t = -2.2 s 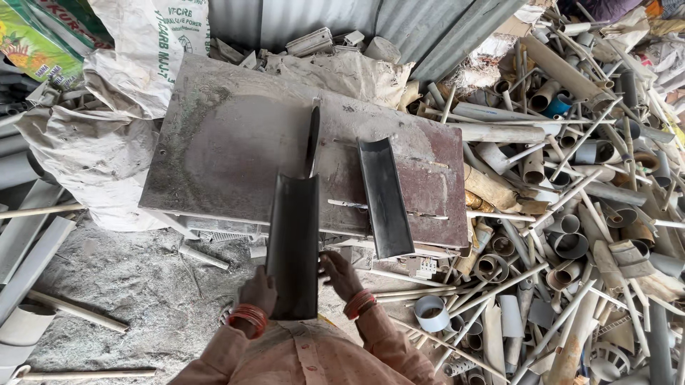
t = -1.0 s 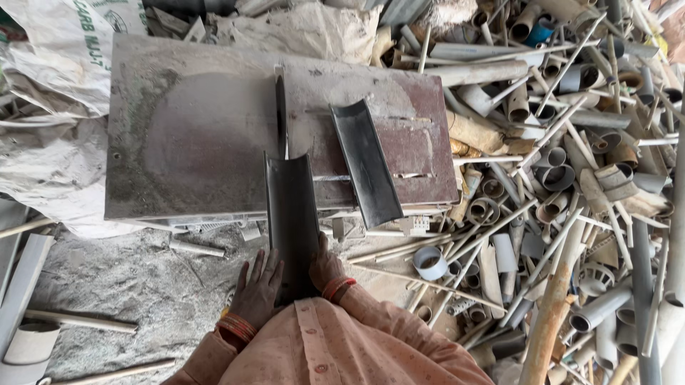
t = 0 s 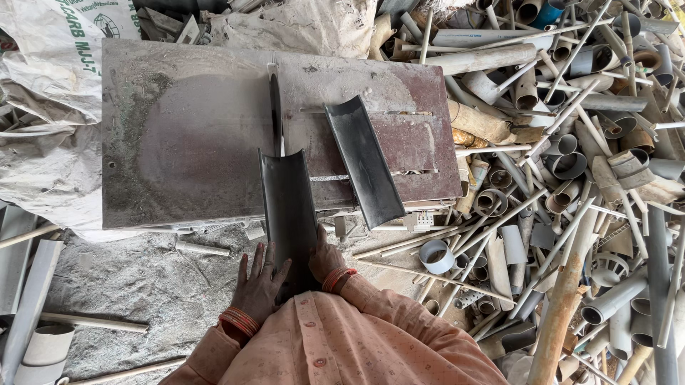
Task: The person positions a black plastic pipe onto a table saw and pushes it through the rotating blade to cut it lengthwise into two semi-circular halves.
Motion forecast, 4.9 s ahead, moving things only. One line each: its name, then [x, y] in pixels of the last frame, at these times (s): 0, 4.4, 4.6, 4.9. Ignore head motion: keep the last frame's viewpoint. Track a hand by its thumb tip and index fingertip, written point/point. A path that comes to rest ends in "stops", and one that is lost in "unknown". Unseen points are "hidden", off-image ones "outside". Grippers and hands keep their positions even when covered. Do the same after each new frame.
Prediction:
black half pipe: [290, 222] [272, 206] [271, 203] [265, 204]
right hand: [315, 249]/[323, 225] [305, 276]/[300, 253] stops

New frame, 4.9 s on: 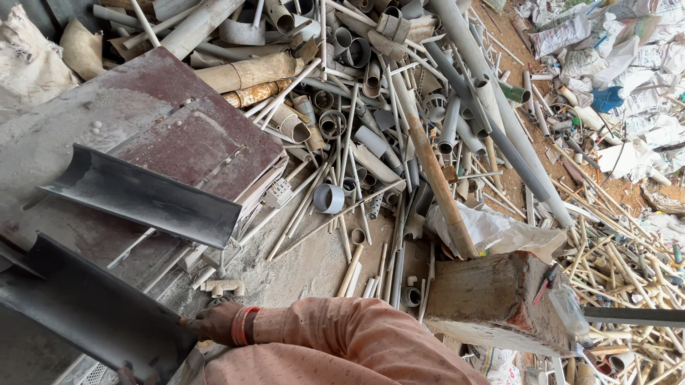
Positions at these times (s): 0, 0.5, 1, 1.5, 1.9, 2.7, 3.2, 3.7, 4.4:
black half pipe: [94, 312] [121, 291] [118, 288] [115, 286] [114, 284] [112, 282] [111, 281] [103, 278] [99, 276]
left hand: [186, 354]/[170, 339] [168, 368]/[159, 345] [160, 376]/[155, 346] [156, 376]/[155, 345] [154, 374]/[155, 346] [160, 365]/[164, 354] [150, 367]/[157, 349] [143, 366]/[142, 339] [132, 365]/[120, 328]
right hand: [200, 337]/[178, 321] [210, 320]/[197, 300] [206, 323]/[195, 303] [203, 325]/[193, 302] [202, 322]/[192, 300] [201, 324]/[188, 298] [198, 322]/[187, 299] [192, 319]/[180, 298] [187, 316]/[175, 293]

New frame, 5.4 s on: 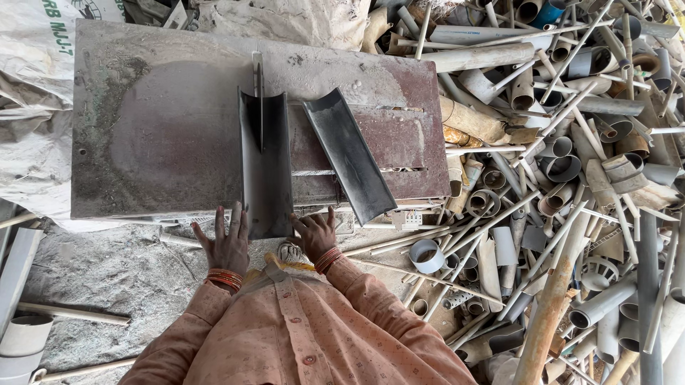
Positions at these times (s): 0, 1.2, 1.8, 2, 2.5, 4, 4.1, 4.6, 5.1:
black half pipe: [265, 167] [266, 162] [265, 159] [264, 156] [265, 156] [266, 148] [266, 149] [265, 144] [266, 141]
left hand: [241, 239]/[245, 212] [242, 235]/[245, 209] [240, 230]/[244, 206] [239, 231]/[244, 205] [245, 226]/[244, 202] [247, 219]/[244, 193] [247, 219]/[244, 193] [245, 217]/[242, 189] [243, 211]/[243, 184]
right hand: [287, 240]/[291, 215] [287, 235]/[291, 210] [286, 231]/[289, 207] [286, 229]/[290, 206] [286, 226]/[290, 203] [286, 220]/[289, 196] [286, 220]/[290, 195] [286, 217]/[289, 192] [285, 211]/[289, 189]

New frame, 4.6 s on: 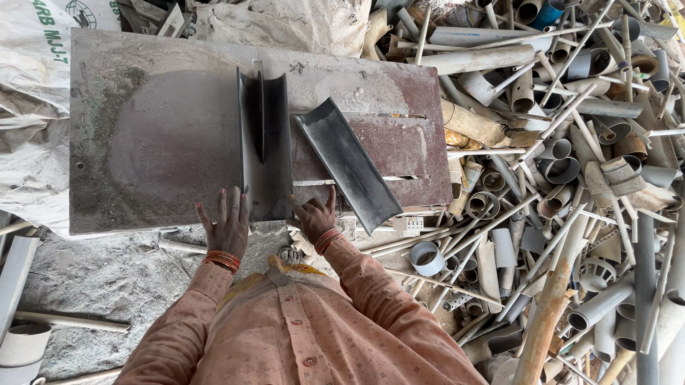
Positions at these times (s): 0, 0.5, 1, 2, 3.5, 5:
black half pipe: [265, 149] [266, 145] [266, 144] [267, 139] [266, 131] [264, 123]
left hand: [245, 222]/[242, 195] [244, 217]/[243, 190] [247, 213]/[244, 187] [246, 208]/[245, 183] [246, 200]/[244, 174] [247, 193]/[241, 165]
right hand: [287, 222]/[290, 197] [287, 216]/[290, 194] [288, 214]/[291, 190] [287, 210]/[290, 188] [287, 202]/[289, 178] [286, 194]/[289, 168]

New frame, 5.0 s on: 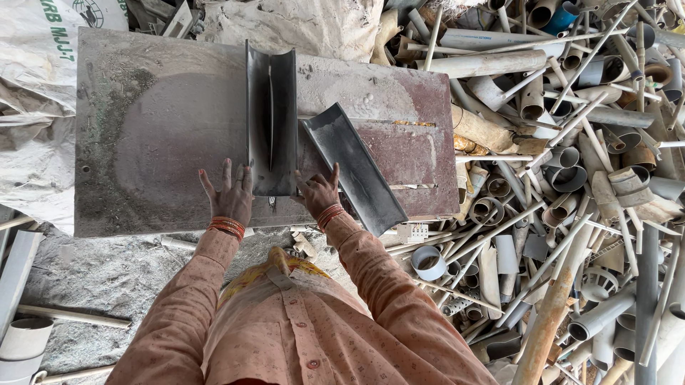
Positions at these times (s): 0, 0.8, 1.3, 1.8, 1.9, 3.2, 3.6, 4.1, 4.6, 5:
black half pipe: [272, 124] [271, 118] [270, 115] [270, 113] [270, 114] [271, 105] [269, 104] [271, 107] stops
left hand: [252, 195]/[248, 167] [250, 189]/[247, 161] [251, 185]/[246, 159] [250, 183]/[246, 156] [250, 182]/[246, 156] [240, 170]/[245, 145] [241, 174]/[244, 146] [241, 176]/[240, 147] [238, 176]/[236, 148] [240, 176]/[236, 155]
right hand: [291, 198]/[296, 171] [291, 192]/[294, 166] [291, 188]/[294, 162] [291, 186]/[294, 160] [291, 186]/[294, 159] [288, 178]/[292, 149] [288, 176]/[291, 150] [290, 178]/[290, 156] [291, 179]/[292, 165] [292, 178]/[295, 171]

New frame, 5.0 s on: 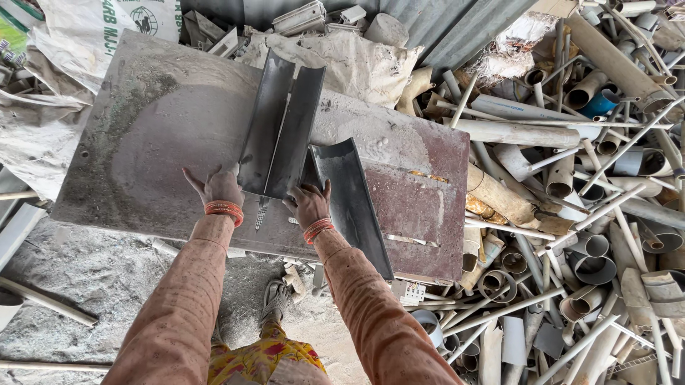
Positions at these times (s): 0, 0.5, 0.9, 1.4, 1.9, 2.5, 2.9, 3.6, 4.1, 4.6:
black half pipe: [280, 129] [281, 122] [282, 120] [260, 113] [246, 155] [181, 270] [126, 343] outside outside outside
black half pipe: [351, 209] [351, 209] [351, 209] [351, 209] [351, 209] [351, 209] [351, 209] [351, 209] [351, 209] [372, 279]
narrow black pipe strip: hidden hidden hidden [300, 117] [306, 180] [245, 265] [161, 325] hidden hidden hidden
left hand: [235, 187]/[235, 166] [230, 181]/[234, 160] [233, 180]/[234, 159] [238, 173]/[226, 168] [213, 213]/[198, 211] [214, 314]/[220, 307] [156, 352]/[160, 339] outside outside [151, 370]/[152, 357]
right hand: [285, 199]/[290, 193] [286, 195]/[291, 192] [287, 194]/[292, 191] [303, 186]/[303, 185] [316, 248]/[315, 236] [243, 324]/[244, 317] outside/[181, 384] [251, 349]/[259, 328] [385, 267]/[425, 259] [333, 330]/[337, 323]

